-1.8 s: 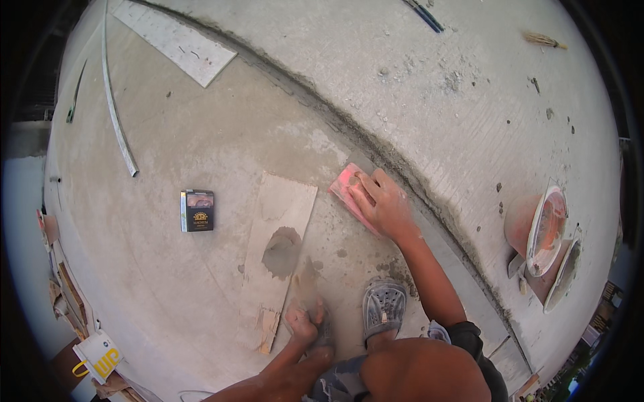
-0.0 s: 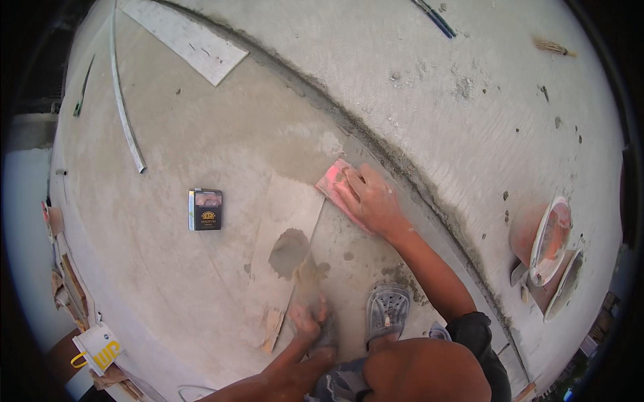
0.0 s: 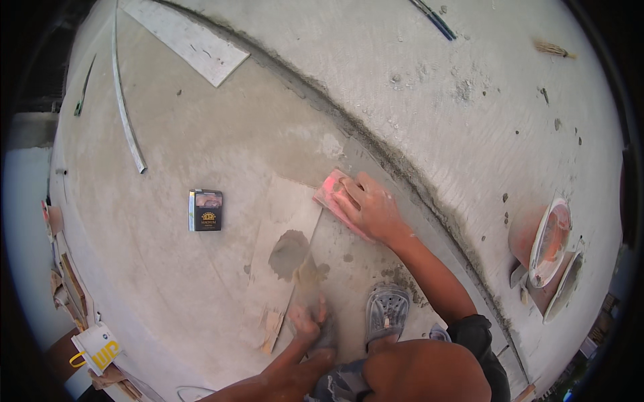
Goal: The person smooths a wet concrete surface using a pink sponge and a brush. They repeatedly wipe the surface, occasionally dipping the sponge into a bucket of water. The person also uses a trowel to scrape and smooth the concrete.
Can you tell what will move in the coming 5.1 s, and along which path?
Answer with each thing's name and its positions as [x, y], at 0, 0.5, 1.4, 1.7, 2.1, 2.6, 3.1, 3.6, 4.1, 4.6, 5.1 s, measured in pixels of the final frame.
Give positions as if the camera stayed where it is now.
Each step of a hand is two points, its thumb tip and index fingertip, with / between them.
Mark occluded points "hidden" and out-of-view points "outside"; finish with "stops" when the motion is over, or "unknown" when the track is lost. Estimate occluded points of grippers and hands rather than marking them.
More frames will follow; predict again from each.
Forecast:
pink plastering float: [344, 203] [336, 195] [342, 158] [332, 232] [326, 278] [341, 272] [353, 278] [389, 206] [333, 157] [319, 194] [327, 146]
paint brush with tan bristles: [308, 282] [310, 279] [310, 279] [303, 266] [274, 254] [303, 284] [310, 289] [286, 285] [307, 280] stops
left hand: [301, 306]/[320, 296] [298, 303]/[321, 293] [311, 302]/[321, 293] [300, 295]/[323, 286] [274, 279]/[292, 275] [308, 318]/[290, 284] [302, 318]/[298, 290] [286, 312]/[297, 297] [306, 307]/[318, 295] [307, 306]/[319, 295] [310, 309]/[317, 292]
right hand: [343, 187]/[349, 171] [334, 180]/[338, 167] [336, 154]/[341, 140] [325, 212]/[322, 200] [327, 264]/[321, 252] [329, 270]/[319, 252] [331, 290]/[325, 264] [387, 185]/[379, 176] [324, 151]/[333, 136] [316, 178]/[324, 166] [320, 140]/[329, 131]

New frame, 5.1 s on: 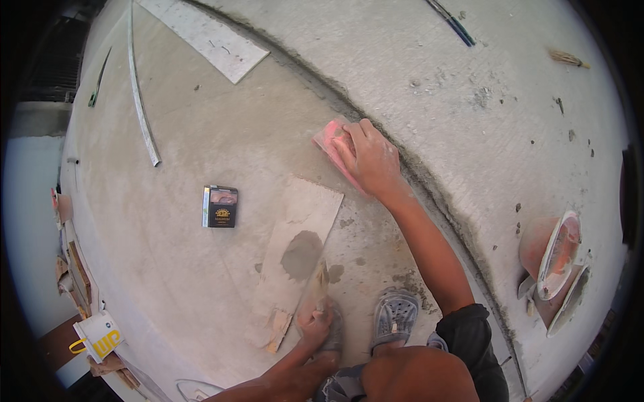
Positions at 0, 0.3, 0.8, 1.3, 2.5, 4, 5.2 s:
pink plastering float: [342, 153] [326, 191] [405, 145] [390, 131] [453, 207] [371, 262] [396, 217]
paint brush with tan bristles: [319, 286] [318, 286] [319, 280] [318, 282] [316, 278] [333, 288] [313, 276]
left hand: [319, 315]/[325, 297] [316, 305]/[328, 302] [318, 309]/[328, 299] [321, 302]/[328, 299] [320, 299]/[324, 292] [325, 319]/[321, 288] [317, 299]/[320, 286]
right hand: [336, 147]/[344, 138] [323, 174]/[331, 165] [390, 123]/[388, 124] [376, 114]/[380, 119] [442, 193]/[440, 195] [361, 244]/[350, 224] [392, 213]/[396, 193]

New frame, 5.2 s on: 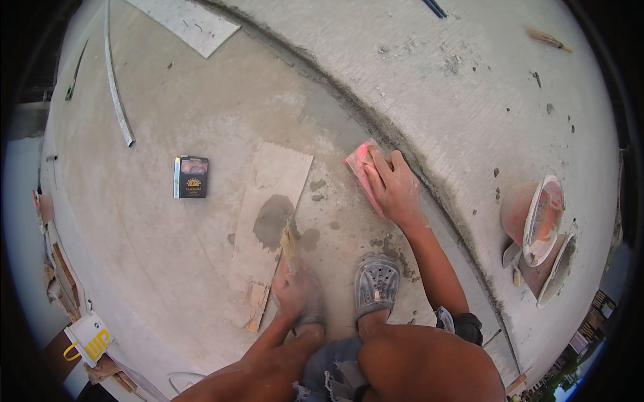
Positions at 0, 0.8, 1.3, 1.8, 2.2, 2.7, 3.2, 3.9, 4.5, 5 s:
pink plastering float: [371, 179] [369, 185] [372, 172] [342, 186] [332, 169] [352, 138] [378, 182] [387, 182] [403, 197] [372, 109]
right hand: [366, 175]/[369, 155] [364, 178]/[366, 160] [364, 169]/[364, 151] [342, 169]/[338, 152] [331, 150]/[330, 135] [344, 131]/[344, 117] [375, 179]/[379, 158] [378, 185]/[378, 167] [395, 180]/[388, 166] [361, 91]/[362, 97]

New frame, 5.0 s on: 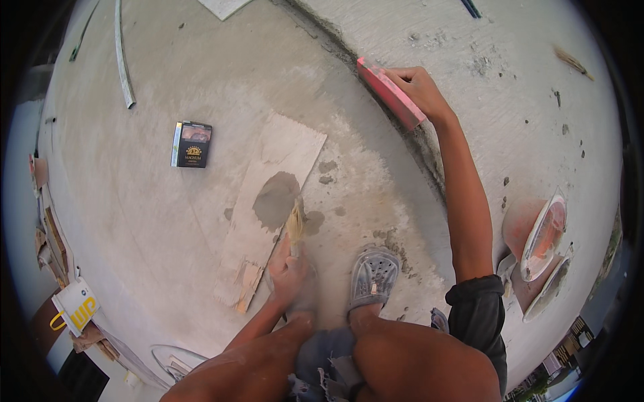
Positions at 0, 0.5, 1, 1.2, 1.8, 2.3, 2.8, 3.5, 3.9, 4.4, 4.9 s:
pink plastering float: [391, 94] [440, 164] [423, 145] [454, 198] [437, 171] [429, 138] [460, 211] [401, 105] [439, 142] [442, 163] [328, 233]
paint brush with tan bristles: [295, 227] [295, 228] [298, 230] [298, 229] [295, 231] [296, 226] [296, 229] [298, 229] [300, 231] [300, 229] [310, 237]
left hand: [291, 252]/[294, 236] [289, 257]/[299, 242] [293, 259]/[297, 238] [292, 259]/[303, 246] [290, 259]/[298, 233] [292, 256]/[295, 234] [291, 258]/[300, 242] [296, 258]/[299, 246] [292, 260]/[301, 247] [296, 252]/[299, 236] [307, 267]/[305, 239]
right hand: [383, 74]/[382, 80] [430, 142]/[426, 143] [413, 127]/[410, 128] [446, 177]/[441, 177] [430, 153]/[426, 155] [422, 120]/[418, 125] [453, 188]/[450, 193] [392, 89]/[390, 92] [428, 123]/[423, 124] [430, 144]/[428, 148] [345, 215]/[339, 187]

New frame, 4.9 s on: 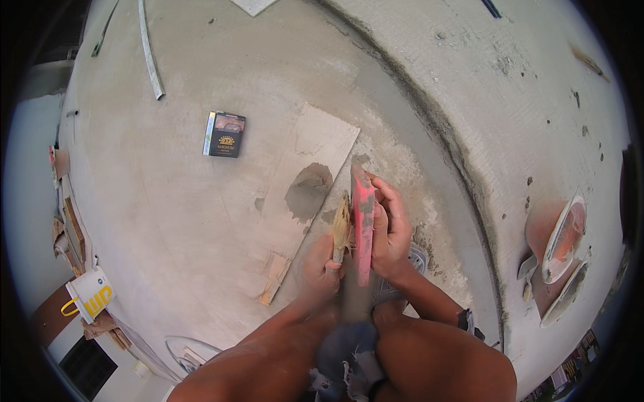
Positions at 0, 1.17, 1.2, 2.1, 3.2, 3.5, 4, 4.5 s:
pink plastering float: [362, 223] [376, 244] [379, 249] [431, 170] [380, 164] [403, 133] [375, 134] [360, 76]
left hand: [337, 259]/[336, 233] [322, 263]/[323, 241] [319, 259]/[318, 238] [327, 249]/[327, 232] [337, 255]/[335, 241] [338, 255]/[336, 243] [339, 256]/[333, 234] [337, 254]/[336, 237]
right hand: [381, 205]/[374, 179] [376, 209]/[361, 203] [377, 213]/[362, 208] [437, 156]/[446, 143] [393, 142]/[398, 129] [404, 119]/[411, 106] [383, 111]/[387, 100] [351, 68]/[360, 52]

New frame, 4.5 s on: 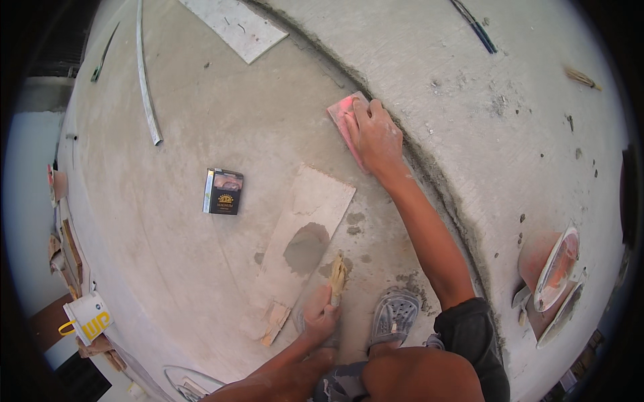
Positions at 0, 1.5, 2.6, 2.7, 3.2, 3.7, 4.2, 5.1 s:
pink plastering float: [352, 131] [402, 141] [474, 263] [483, 275] [437, 250] [416, 235] [434, 251] [430, 254]
paint brush with tan bristles: [338, 277] [327, 267] [321, 266] stops
left hand: [333, 303]/[331, 286] [327, 291]/[324, 268] [318, 289]/[319, 267] stops
right hand: [343, 123]/[352, 105] [396, 122]/[397, 129] [469, 244]/[464, 242] [477, 257]/[472, 256] [446, 236]/[454, 221] [419, 224]/[425, 209] [427, 249]/[436, 229] [422, 258]/[428, 240]

